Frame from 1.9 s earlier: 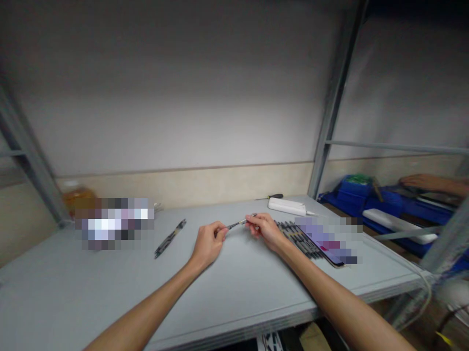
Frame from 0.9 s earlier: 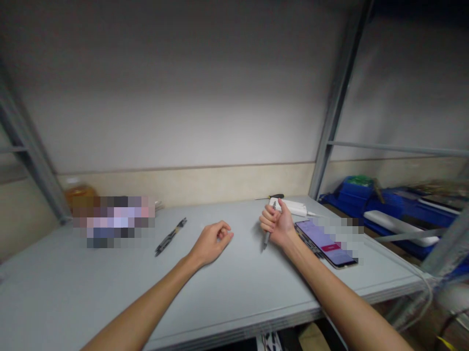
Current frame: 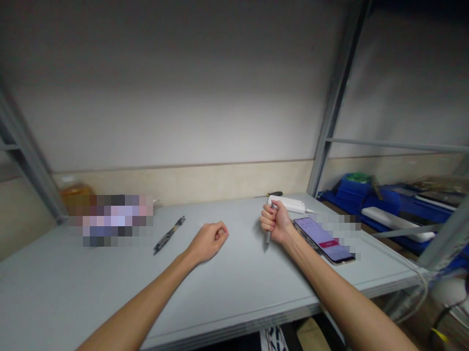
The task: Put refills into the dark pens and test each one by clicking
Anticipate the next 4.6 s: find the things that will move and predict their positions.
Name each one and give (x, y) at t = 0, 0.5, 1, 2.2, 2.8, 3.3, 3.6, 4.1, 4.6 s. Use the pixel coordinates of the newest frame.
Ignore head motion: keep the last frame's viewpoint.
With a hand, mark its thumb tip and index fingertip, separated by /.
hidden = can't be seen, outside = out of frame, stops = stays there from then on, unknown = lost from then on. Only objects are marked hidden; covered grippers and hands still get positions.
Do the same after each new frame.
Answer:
dark click pen: (270, 228) (268, 227) (259, 228) hidden hidden hidden hidden hidden (271, 230)
dark click pen: (167, 236) (167, 236) (167, 236) (167, 236) (168, 237) (194, 231) (212, 232) (229, 228) (236, 232)
left hand: (227, 234)/(228, 237) (226, 233)/(227, 238) (226, 234)/(228, 239) (218, 229)/(220, 229) (189, 228)/(192, 223) (198, 226)/(201, 222) (217, 229)/(217, 233) (227, 230)/(228, 231) (233, 233)/(230, 235)
right hand: (270, 200)/(275, 213) (266, 202)/(269, 211) (250, 214)/(246, 212) (265, 220)/(260, 213) (255, 220)/(252, 214) (253, 221)/(249, 217) (245, 227)/(242, 222) (240, 223)/(238, 225) (240, 235)/(242, 235)

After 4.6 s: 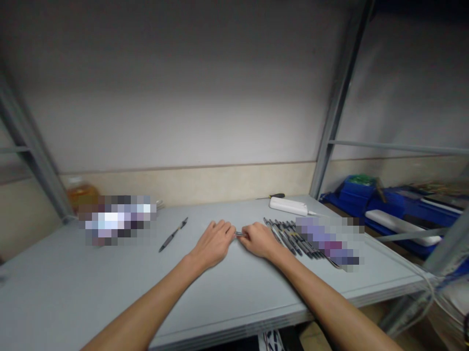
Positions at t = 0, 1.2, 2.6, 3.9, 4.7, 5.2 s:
dark click pen: (237, 234) (240, 234) (236, 233) (229, 221) (231, 217) (226, 213)
left hand: (235, 235)/(232, 237) (235, 237)/(238, 235) (230, 225)/(228, 242) (214, 211)/(212, 228) (214, 210)/(210, 229) (208, 208)/(205, 221)
right hand: (241, 236)/(244, 236) (238, 238)/(241, 242) (242, 225)/(248, 231) (242, 223)/(241, 221) (246, 217)/(244, 216) (252, 212)/(249, 209)

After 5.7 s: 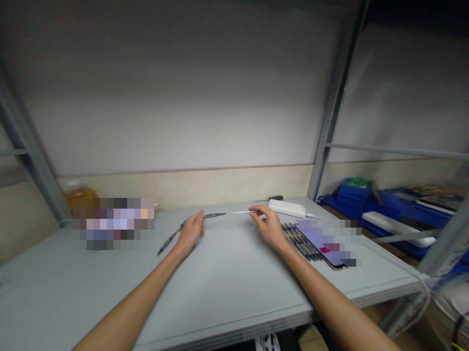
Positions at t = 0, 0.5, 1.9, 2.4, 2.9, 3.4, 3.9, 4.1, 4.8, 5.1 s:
dark click pen: (224, 214) (224, 214) (231, 224) (231, 220) (230, 218) (230, 220) stops
left hand: (205, 210)/(201, 223) (206, 210)/(202, 224) (217, 223)/(215, 222) (217, 220)/(215, 219) (215, 219)/(214, 218) (215, 220)/(214, 219) stops
right hand: (251, 213)/(249, 211) (251, 214)/(248, 211) (242, 222)/(246, 237) (243, 221)/(242, 217) (243, 220)/(242, 216) (242, 222)/(243, 221) (242, 222)/(242, 217) (243, 219)/(244, 228) (242, 222)/(250, 234) (246, 219)/(250, 230)

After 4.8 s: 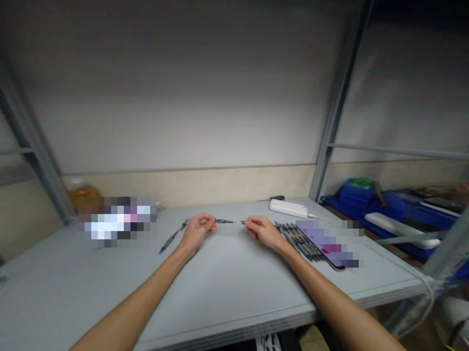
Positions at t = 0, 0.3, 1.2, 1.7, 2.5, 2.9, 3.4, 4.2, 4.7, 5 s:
dark click pen: (232, 221) (233, 221) (234, 230) (236, 234) (236, 234) (237, 232) (251, 212) (257, 220) stops
left hand: (218, 220)/(215, 221) (220, 221)/(218, 220) (230, 231)/(233, 234) (223, 238)/(236, 240) (230, 236)/(233, 239) (230, 234)/(233, 235) (228, 234)/(228, 231) (221, 231)/(221, 236) stops
right hand: (244, 221)/(251, 233) (247, 219)/(252, 229) (241, 229)/(247, 234) (241, 235)/(245, 242) (240, 232)/(247, 237) (240, 234)/(245, 236) (261, 198)/(258, 199) (259, 191)/(265, 201) stops

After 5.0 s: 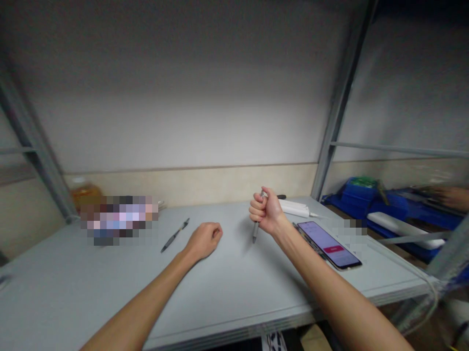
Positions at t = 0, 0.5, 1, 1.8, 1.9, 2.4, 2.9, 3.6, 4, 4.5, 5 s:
dark click pen: (258, 218) (258, 219) (250, 222) (269, 228) hidden hidden hidden hidden hidden hidden hidden
dark click pen: (175, 235) (175, 235) (175, 235) (175, 235) (175, 235) (175, 235) (186, 233) (230, 221) (233, 223) (239, 235) (238, 237)
left hand: (220, 232)/(221, 238) (221, 232)/(221, 238) (221, 232)/(221, 239) (221, 233)/(222, 239) (221, 233)/(222, 239) (209, 228)/(211, 222) (193, 229)/(198, 224) (219, 224)/(221, 223) (221, 224)/(224, 223) (238, 236)/(233, 239) (236, 234)/(232, 249)
right hand: (260, 188)/(265, 202) (261, 190)/(264, 201) (247, 202)/(243, 203) (265, 222)/(265, 221) (266, 223)/(265, 221) (261, 223)/(262, 218) (244, 229)/(242, 225) (246, 218)/(243, 219) (244, 225)/(243, 221) (239, 236)/(244, 238) (238, 230)/(242, 234)

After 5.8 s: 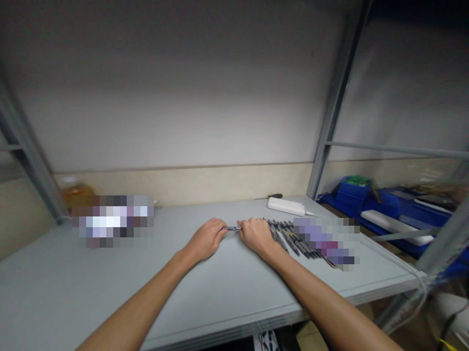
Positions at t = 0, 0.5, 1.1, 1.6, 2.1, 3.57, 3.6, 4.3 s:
dark click pen: (233, 228) (233, 226) (230, 224) (227, 219) (226, 218) (224, 212) stops
left hand: (228, 229)/(228, 235) (228, 228)/(228, 226) (219, 216)/(214, 235) (213, 213)/(209, 228) (211, 211)/(205, 226) (206, 207)/(202, 222) stops
right hand: (239, 222)/(244, 228) (240, 222)/(245, 227) (233, 226)/(239, 223) (236, 221)/(237, 213) (241, 215)/(239, 219) (249, 209)/(248, 205) stops

